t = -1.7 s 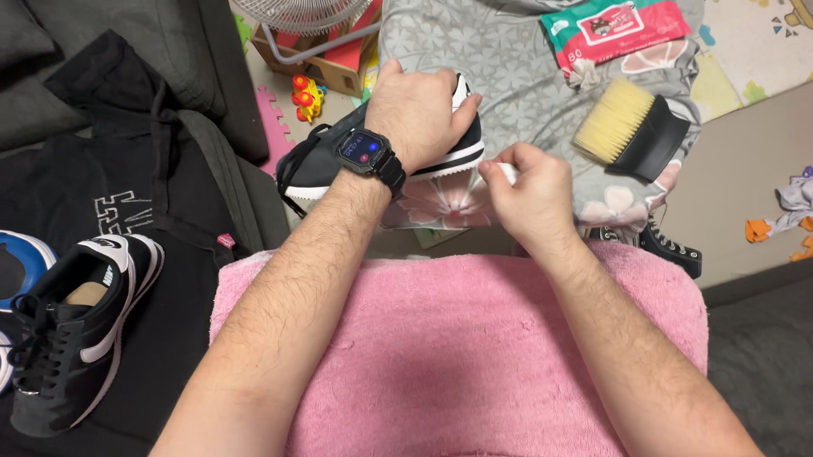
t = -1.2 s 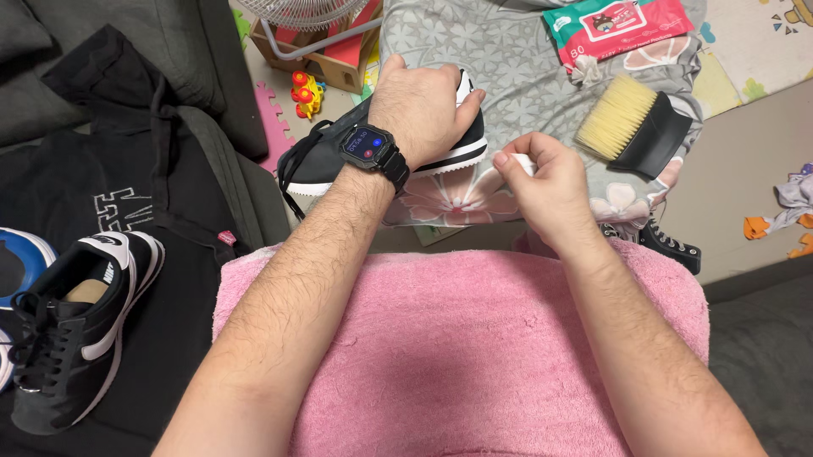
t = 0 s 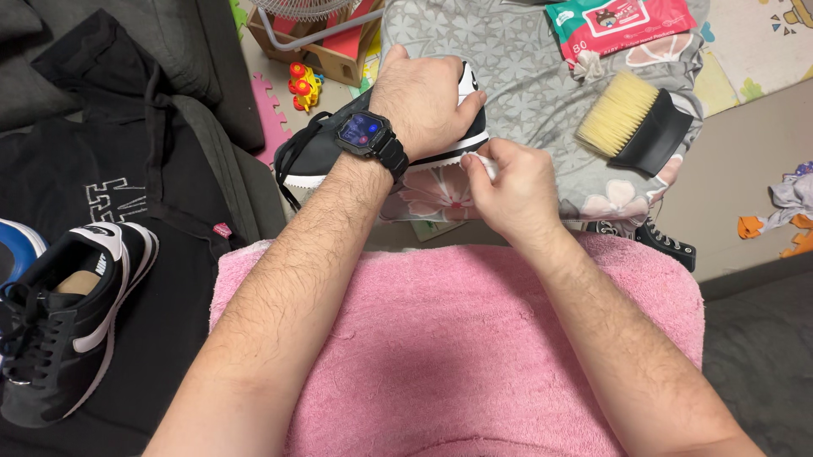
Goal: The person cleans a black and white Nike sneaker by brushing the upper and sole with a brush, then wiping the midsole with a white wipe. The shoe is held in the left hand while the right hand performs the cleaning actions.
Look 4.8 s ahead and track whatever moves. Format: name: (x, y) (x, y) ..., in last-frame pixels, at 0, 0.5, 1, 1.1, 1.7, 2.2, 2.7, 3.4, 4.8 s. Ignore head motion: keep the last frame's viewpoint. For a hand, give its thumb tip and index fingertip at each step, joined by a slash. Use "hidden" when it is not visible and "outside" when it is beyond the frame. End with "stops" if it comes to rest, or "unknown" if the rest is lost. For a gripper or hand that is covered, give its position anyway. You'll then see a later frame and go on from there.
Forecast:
white wet wipe: (484, 165) (500, 166) (496, 163) (496, 162) (497, 158) (511, 166) (505, 169) (516, 171) (505, 157)
right hand: (468, 158)/(478, 159) (475, 151)/(487, 158) (480, 154)/(488, 160) (479, 153)/(491, 157) (485, 153)/(493, 159) (483, 152)/(488, 158) (487, 163)/(492, 169) (490, 156)/(493, 165) (488, 155)/(494, 161)

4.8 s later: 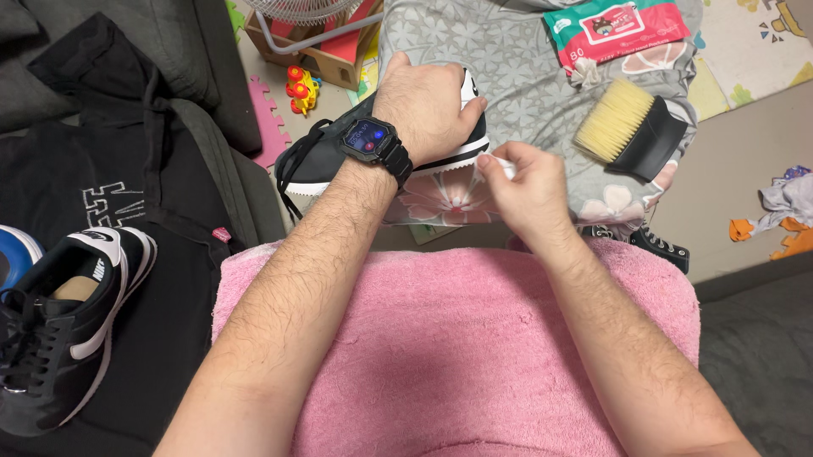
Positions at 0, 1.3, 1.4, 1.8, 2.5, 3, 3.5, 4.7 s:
white wet wipe: (504, 166) (528, 166) (532, 162) (518, 163) (526, 164) (515, 162) (522, 166) (517, 174)
left hand: (483, 106)/(455, 99) (497, 98)/(451, 104) stops
right hand: (487, 164)/(493, 170) (509, 153)/(511, 161) (512, 151)/(513, 161) (498, 152)/(503, 155) (499, 147)/(500, 155) (500, 151)/(498, 162) stops

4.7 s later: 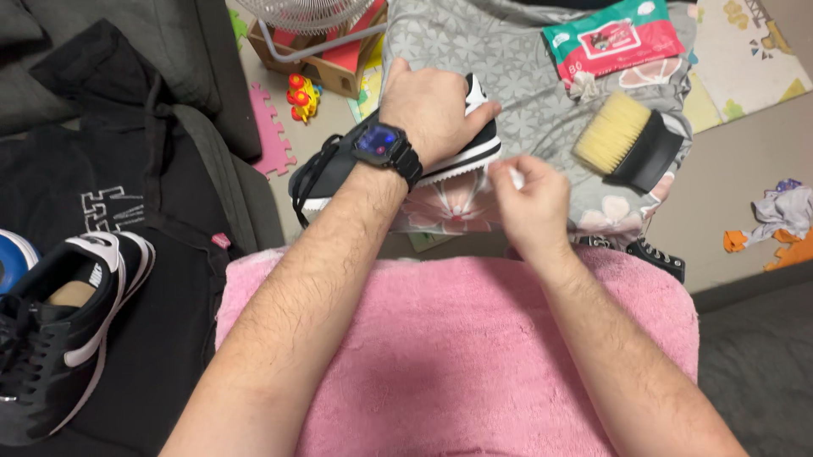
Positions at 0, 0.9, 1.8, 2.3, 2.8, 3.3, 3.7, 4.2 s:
white wet wipe: (514, 178) (526, 166) (528, 171) (510, 180) (509, 171) (522, 167) (508, 167) (522, 161)

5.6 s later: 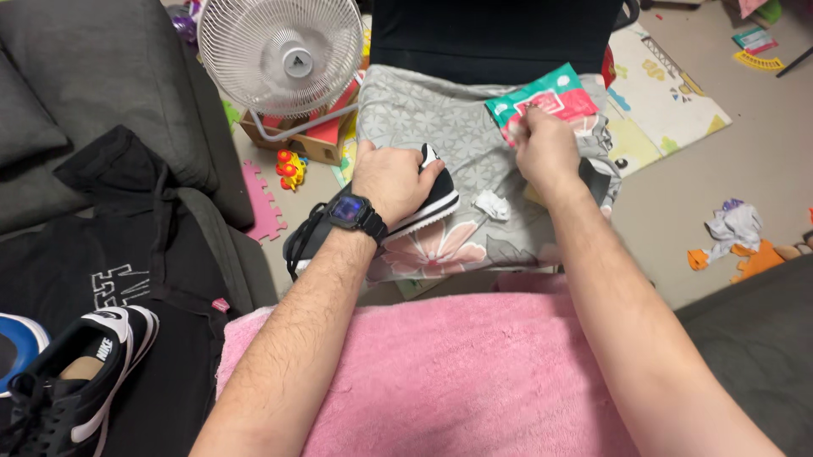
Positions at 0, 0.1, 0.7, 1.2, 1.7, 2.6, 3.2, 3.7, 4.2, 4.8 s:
black and white Nike sneaker: (377, 212) (378, 213) (379, 206) (381, 205) (380, 205) (382, 206) (373, 191) (377, 193) (369, 206) (371, 206)
small crumpled grayish wipe: (518, 128) (511, 138) (458, 206) (456, 210) (448, 205) (460, 199) (495, 188) (494, 187) (458, 216) (512, 152)
left hand: (441, 163)/(418, 178) (442, 162)/(419, 176) (441, 157)/(418, 171) (442, 157)/(418, 171) (442, 159)/(420, 171) (443, 158)/(419, 172) (423, 161)/(401, 172) (429, 164)/(405, 174) (436, 168)/(410, 177) (416, 177)/(405, 170)
right hand: (518, 130)/(520, 125) (506, 148)/(509, 141) (461, 202)/(465, 200) (458, 212)/(458, 207) (458, 216)/(456, 207) (465, 210)/(464, 200) (503, 196)/(504, 189) (502, 197)/(504, 184) (463, 229)/(461, 217) (482, 218)/(496, 193)

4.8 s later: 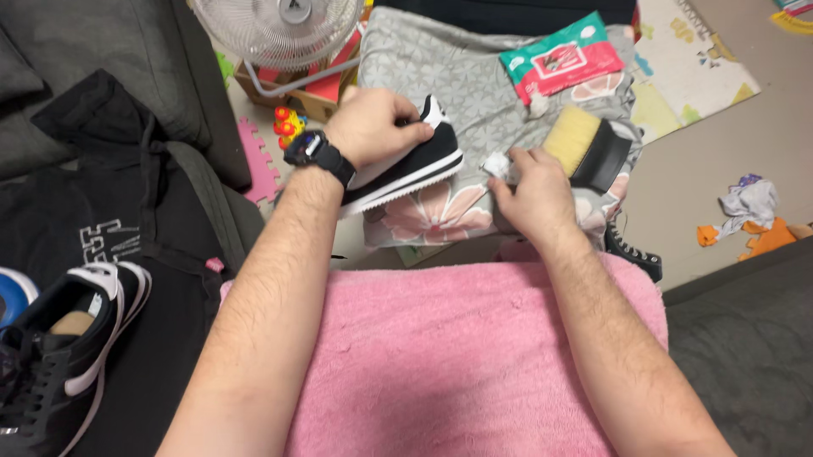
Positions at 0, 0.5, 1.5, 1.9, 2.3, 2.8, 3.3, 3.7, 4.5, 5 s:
white wet wipe: (497, 165) (508, 170) (487, 182) (480, 182) (477, 178) (484, 174) (472, 177) stops
right hand: (495, 183)/(512, 157) (514, 169)/(503, 152) (485, 175)/(482, 171) (480, 177)/(475, 173) (473, 173)/(476, 173) (478, 172)/(476, 179) (469, 174)/(466, 182) (460, 169)/(459, 182) (462, 172)/(465, 189) (468, 163)/(469, 181)

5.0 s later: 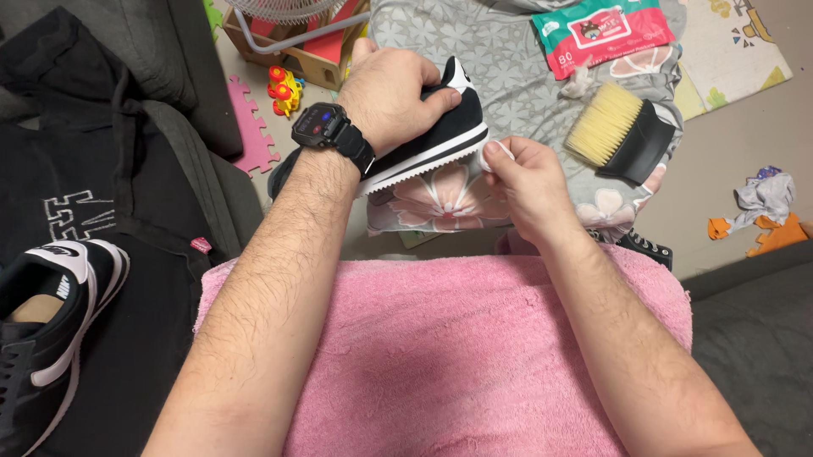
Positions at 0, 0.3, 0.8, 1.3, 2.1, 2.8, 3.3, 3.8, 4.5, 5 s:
white wet wipe: (494, 154) (487, 161) (487, 155) (484, 156) (498, 153) (496, 151) (496, 145) (493, 150) (486, 153) (479, 171)
right hand: (490, 142)/(488, 163) (478, 152)/(479, 173) (487, 143)/(485, 165) (481, 144)/(481, 168) (487, 142)/(486, 165) (488, 141)/(485, 159) (498, 131)/(495, 152) (488, 141)/(485, 161) (476, 144)/(475, 169) (466, 155)/(467, 178)

